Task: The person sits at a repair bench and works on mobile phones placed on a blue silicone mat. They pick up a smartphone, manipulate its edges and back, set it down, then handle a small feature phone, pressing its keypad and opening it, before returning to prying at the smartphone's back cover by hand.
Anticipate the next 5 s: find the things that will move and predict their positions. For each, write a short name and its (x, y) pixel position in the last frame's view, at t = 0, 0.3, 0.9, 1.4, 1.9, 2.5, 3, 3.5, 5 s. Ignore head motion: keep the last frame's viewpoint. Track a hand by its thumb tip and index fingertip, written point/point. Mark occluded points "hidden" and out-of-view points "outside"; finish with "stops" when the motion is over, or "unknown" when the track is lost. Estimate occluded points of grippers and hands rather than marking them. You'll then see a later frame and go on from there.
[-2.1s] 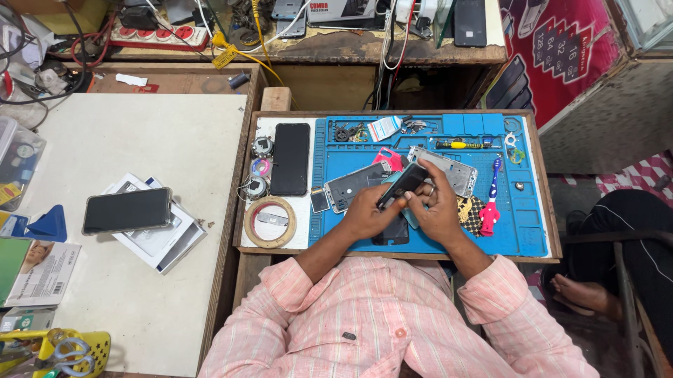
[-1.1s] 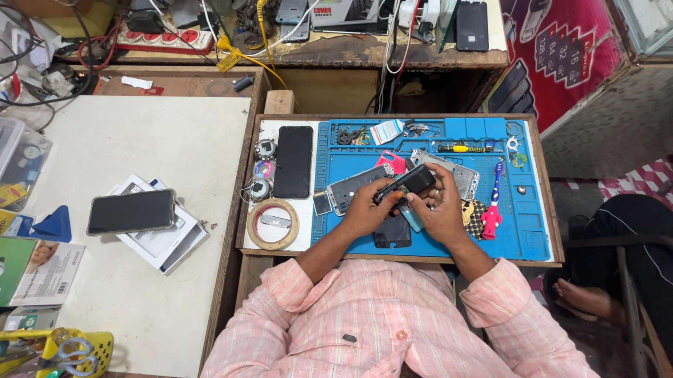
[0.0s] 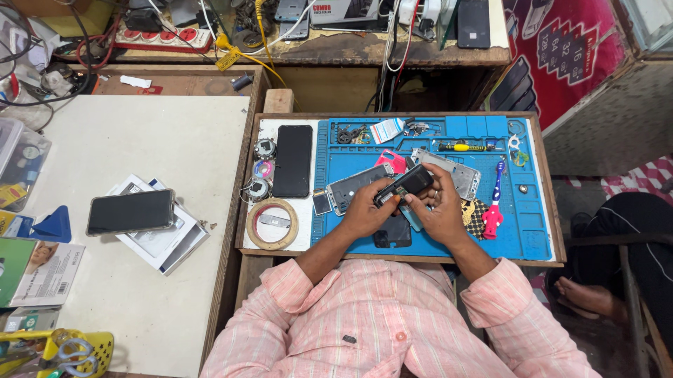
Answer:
black and teal feature phone: (404, 185) (416, 153) (428, 144) (449, 132) (477, 109) (424, 124) (392, 99) (376, 108) (286, 80)
left hand: (399, 198)/(401, 189) (411, 168)/(413, 160) (425, 151)/(427, 153) (449, 142)/(447, 139) (478, 119)/(474, 118) (422, 133)/(421, 132) (388, 108)/(391, 100) (368, 120)/(372, 105) (276, 92)/(279, 78)
right hand: (408, 197)/(424, 166) (419, 167)/(434, 136) (431, 158)/(445, 129) (453, 144)/(466, 115) (480, 122)/(493, 93) (425, 137)/(438, 106) (395, 110)/(406, 80) (378, 118)/(388, 89) (290, 91)/(299, 64)

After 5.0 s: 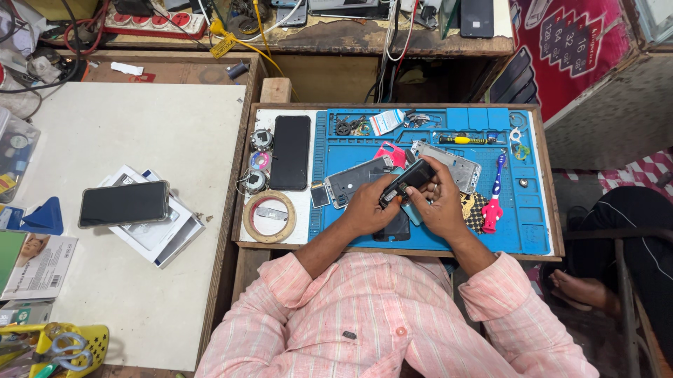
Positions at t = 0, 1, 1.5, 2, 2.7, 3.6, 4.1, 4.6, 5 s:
black and teal feature phone: (407, 181) (322, 160) (315, 132) (309, 122) (260, 193) (360, 270) (380, 328) (386, 331) (388, 325)
left hand: (398, 200)/(402, 181) (313, 178)/(317, 160) (307, 147)/(311, 129) (298, 137)/(303, 121) (247, 215)/(252, 198) (342, 291)/(345, 269) (373, 352)/(377, 331) (378, 355)/(381, 333) (381, 349)/(384, 329)
right hand: (408, 191)/(420, 157) (326, 170)/(337, 138) (321, 140)/(331, 109) (312, 132)/(322, 100) (267, 205)/(277, 173) (353, 276)/(365, 243) (383, 331)/(396, 299) (388, 334)/(401, 302) (391, 328)/(404, 296)

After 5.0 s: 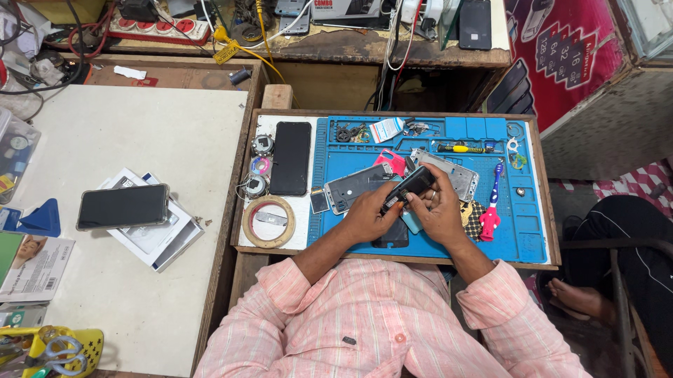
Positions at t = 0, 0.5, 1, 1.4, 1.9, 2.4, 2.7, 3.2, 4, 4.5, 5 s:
black and teal feature phone: (407, 188) (410, 185) (422, 196) (435, 206) (461, 215) (504, 193) (523, 187) (572, 185) (476, 182) (439, 149) (425, 147)
left hand: (401, 206)/(404, 188) (404, 203)/(407, 186) (412, 214)/(415, 198) (428, 225)/(431, 207) (457, 225)/(453, 211) (500, 195)/(494, 181) (517, 187)/(510, 172) (550, 174)/(540, 163) (476, 187)/(448, 149) (445, 157)/(417, 119) (433, 154)/(409, 118)
right hand: (409, 196)/(422, 163) (411, 194)/(424, 161) (418, 203)/(431, 170) (433, 214)/(446, 180) (466, 222)/(477, 197) (500, 198)/(505, 188) (521, 191)/(525, 180) (581, 191)/(608, 188) (495, 213)/(495, 192) (462, 171)/(455, 155) (442, 165)/(437, 153)

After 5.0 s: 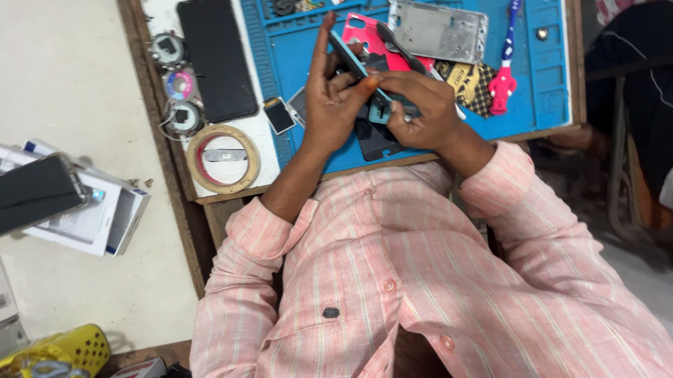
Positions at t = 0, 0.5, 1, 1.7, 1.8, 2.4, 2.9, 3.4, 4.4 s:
black and teal feature phone: (363, 71) (353, 131) (382, 224) (393, 249) (393, 248) (391, 248) (370, 232) (441, 184) (445, 212)
teal phone back cover: (381, 111) (381, 111) (381, 111) (381, 111) (381, 111) (381, 111) (381, 111) (500, 179) (503, 141)
black phone screen panel: (377, 140) (377, 140) (377, 140) (377, 140) (377, 140) (377, 140) (377, 140) (377, 140) (461, 118)
dark grey smartphone frame: (300, 105) (300, 105) (300, 105) (300, 105) (300, 105) (300, 105) (300, 105) (300, 105) (371, 158)
silver smartphone frame: (437, 31) (437, 31) (437, 31) (437, 31) (437, 31) (437, 31) (437, 31) (437, 31) (515, 65)
pink phone back cover: (373, 44) (373, 44) (373, 44) (373, 44) (373, 44) (373, 44) (373, 44) (373, 44) (380, 72)
black and white toothbrush: (405, 53) (405, 53) (405, 53) (405, 53) (405, 53) (405, 53) (405, 53) (405, 53) (474, 65)
black and gold checkered cover: (468, 86) (468, 86) (468, 86) (468, 86) (468, 86) (468, 86) (468, 86) (596, 123) (590, 141)
white card with blue lettering: hidden hidden hidden hidden hidden hidden (423, 139) (423, 139) (391, 158)
left hand: (377, 80)/(325, 17) (383, 165)/(304, 80) (418, 248)/(309, 153) (429, 273)/(322, 166) (429, 273)/(324, 166) (426, 270)/(318, 169) (417, 270)/(293, 187) (442, 204)/(441, 139) (465, 247)/(459, 172)
right hand: (393, 100)/(382, 82) (399, 163)/(384, 146) (429, 250)/(411, 232) (441, 282)/(425, 264) (443, 283)/(427, 265) (440, 280)/(427, 264) (571, 224)/(576, 211) (522, 219)/(550, 175) (490, 210)/(527, 151)

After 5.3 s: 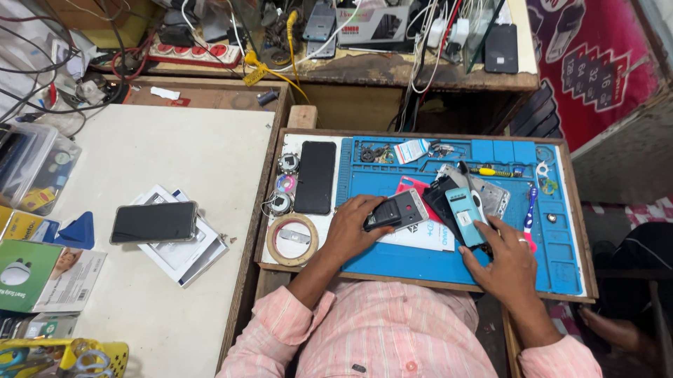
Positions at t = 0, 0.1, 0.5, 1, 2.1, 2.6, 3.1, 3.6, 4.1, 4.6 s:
black and teal feature phone: (383, 214) (384, 217) (383, 226) (385, 234) (387, 236) (387, 238) (388, 241) (389, 240) (390, 241) (389, 248)
teal phone back cover: (466, 216) (465, 218) (465, 237) stops
black phone screen panel: (440, 202) (439, 202) (438, 221) stops
dark grey smartphone frame: (405, 210) (406, 210) (405, 220) (407, 227) (408, 230) (407, 231) (409, 233) (409, 234) (409, 239) (408, 244)
pink phone back cover: (412, 186) (412, 186) (412, 186) (412, 186) (412, 186) (412, 186) (412, 186) (412, 186) (410, 203) (410, 211)
left hand: (390, 233)/(382, 199) (390, 235)/(383, 202) (392, 242)/(384, 211) (392, 256)/(387, 217) (399, 268)/(394, 218) (399, 265)/(394, 220) (401, 264)/(396, 225) (400, 261)/(400, 223) (398, 264)/(403, 223) (400, 267)/(401, 229)
right hand: (462, 250)/(477, 223) (461, 251)/(475, 225) (461, 261)/(475, 234) stops

